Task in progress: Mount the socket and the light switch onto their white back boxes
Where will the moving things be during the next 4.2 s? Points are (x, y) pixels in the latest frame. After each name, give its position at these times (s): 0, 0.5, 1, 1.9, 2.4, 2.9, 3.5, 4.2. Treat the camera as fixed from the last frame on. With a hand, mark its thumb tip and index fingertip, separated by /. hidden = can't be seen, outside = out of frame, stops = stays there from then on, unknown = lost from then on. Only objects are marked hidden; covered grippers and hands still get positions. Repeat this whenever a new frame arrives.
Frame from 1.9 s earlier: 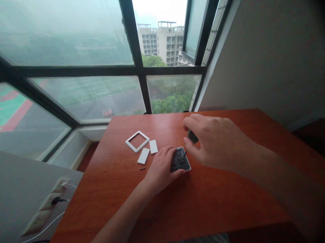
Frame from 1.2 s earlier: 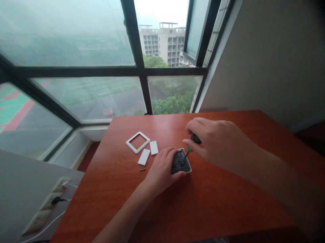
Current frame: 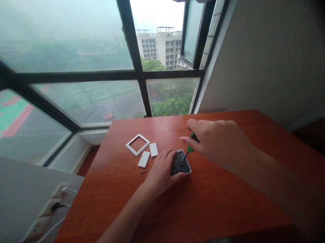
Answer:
right hand: (188, 138)/(195, 134) (188, 140)/(190, 134) (189, 139)/(187, 134) (193, 142)/(187, 134) (195, 140)/(190, 133) (195, 142)/(191, 138) (194, 142)/(191, 138) (192, 142)/(189, 136)

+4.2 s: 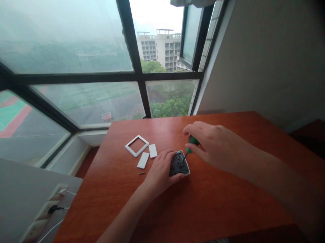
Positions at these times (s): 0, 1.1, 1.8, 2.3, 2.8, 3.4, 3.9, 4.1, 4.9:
green-handled screwdriver: (190, 148) (194, 142) (188, 152) stops
small metal screw: (142, 173) hidden hidden (148, 173) (164, 163) (169, 160) hidden hidden hidden
left hand: (181, 176)/(179, 155) (158, 158)/(158, 152) (143, 176)/(144, 178) (146, 177)/(149, 176) (162, 165)/(167, 165) (166, 163)/(168, 165) (167, 164)/(170, 166) (167, 164)/(169, 164) (163, 161)/(166, 157)
right hand: (191, 143)/(188, 138) (206, 140)/(205, 142) (199, 148)/(195, 152) stops

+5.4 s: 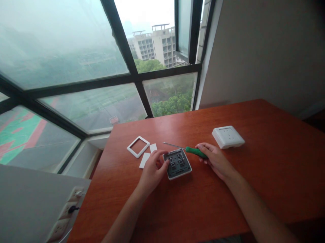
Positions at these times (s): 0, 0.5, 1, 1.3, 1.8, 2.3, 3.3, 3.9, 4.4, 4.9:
green-handled screwdriver: (188, 149) (188, 149) (188, 150) (187, 149) (187, 149) (187, 150) (191, 145) (185, 146) (182, 147) (178, 149)
left hand: (168, 161)/(169, 154) (166, 164)/(169, 165) (167, 162)/(168, 166) (167, 162)/(167, 166) (167, 163)/(167, 166) (167, 163)/(167, 167) (168, 167)/(166, 156) (177, 179)/(171, 153) stops
right hand: (199, 145)/(196, 149) (199, 146)/(196, 149) (198, 146)/(196, 149) (198, 145)/(196, 150) (198, 146)/(195, 149) (198, 146)/(196, 150) (203, 144)/(200, 146) (189, 135)/(192, 136) (182, 136)/(186, 138) (175, 138)/(180, 140)

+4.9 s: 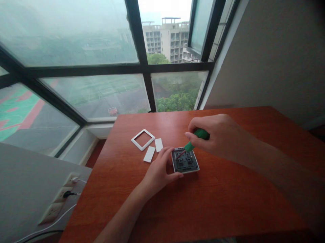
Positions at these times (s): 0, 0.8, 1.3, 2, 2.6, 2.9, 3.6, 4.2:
green-handled screwdriver: (190, 145) (178, 147) (180, 143) (177, 140) (181, 143) stops
right hand: (188, 133)/(193, 136) (170, 137)/(179, 140) (171, 131)/(180, 131) (175, 142)/(174, 141) (176, 137)/(181, 134) (177, 138)/(179, 134) (183, 144)/(178, 139) (177, 136)/(182, 132)

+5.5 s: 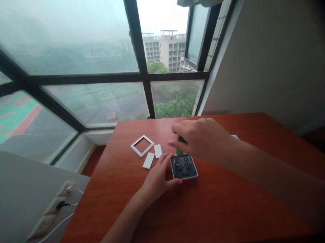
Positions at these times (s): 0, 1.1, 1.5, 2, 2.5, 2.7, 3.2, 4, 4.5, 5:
green-handled screwdriver: (180, 148) (179, 147) (179, 147) (178, 146) (179, 147) (179, 144) (179, 145) (183, 146) (203, 143) (198, 150)
left hand: (180, 182)/(177, 155) (180, 182)/(177, 155) (180, 182)/(176, 154) (180, 182)/(178, 156) (180, 182)/(177, 155) (179, 182)/(176, 155) (180, 182)/(177, 155) (179, 182)/(176, 155) (179, 182)/(175, 155) (150, 164)/(150, 152)
right hand: (175, 140)/(179, 137) (175, 143)/(178, 141) (179, 145)/(176, 139) (178, 145)/(176, 140) (178, 145)/(180, 142) (171, 146)/(182, 142) (175, 146)/(184, 142) (175, 143)/(191, 140) (212, 146)/(208, 147) (198, 150)/(198, 154)

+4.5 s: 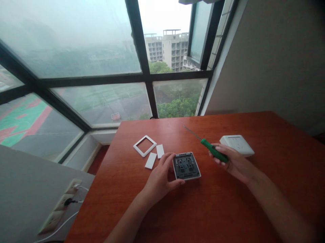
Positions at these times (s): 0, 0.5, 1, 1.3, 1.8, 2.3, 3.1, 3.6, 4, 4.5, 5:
green-handled screwdriver: (206, 144) (201, 150) (201, 150) (201, 150) (201, 150) (201, 149) (200, 150) (200, 150) (201, 150) (203, 151) (190, 150)
white switch rocker cover: (151, 161) (153, 159) (158, 160) (158, 161) (160, 162) (165, 159) (186, 164) stops
left hand: (182, 182)/(178, 156) (152, 164)/(153, 152) (152, 167)/(155, 155) (155, 166)/(155, 158) (155, 168)/(156, 163) (161, 164)/(160, 164) (179, 165)/(178, 167) (179, 164)/(178, 167) (178, 165)/(177, 168) (175, 165)/(174, 162) (177, 160)/(176, 155)
right hand: (216, 146)/(211, 148) (201, 151)/(201, 155) (202, 152)/(200, 154) (202, 151)/(200, 154) (202, 152)/(200, 154) (201, 152)/(199, 154) (201, 152)/(199, 154) (201, 152)/(199, 154) (201, 152)/(199, 154) (200, 155)/(202, 157) (183, 157)/(189, 155)

